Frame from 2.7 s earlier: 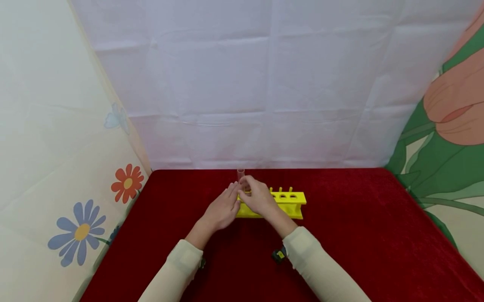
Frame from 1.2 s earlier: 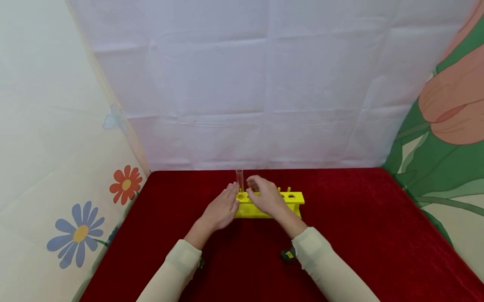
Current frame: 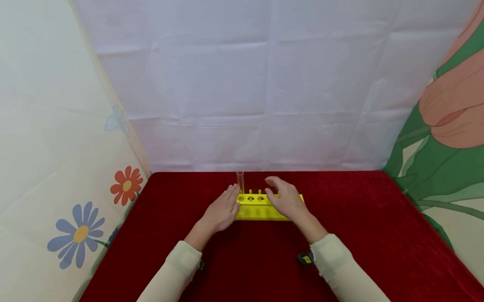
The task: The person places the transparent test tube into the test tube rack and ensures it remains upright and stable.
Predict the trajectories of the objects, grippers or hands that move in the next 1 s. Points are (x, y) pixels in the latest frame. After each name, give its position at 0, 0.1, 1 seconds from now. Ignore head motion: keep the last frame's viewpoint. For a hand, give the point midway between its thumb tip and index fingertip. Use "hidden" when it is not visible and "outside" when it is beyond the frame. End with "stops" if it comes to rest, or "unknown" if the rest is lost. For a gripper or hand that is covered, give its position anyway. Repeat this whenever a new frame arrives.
right hand: (275, 184) (277, 184) (292, 185)

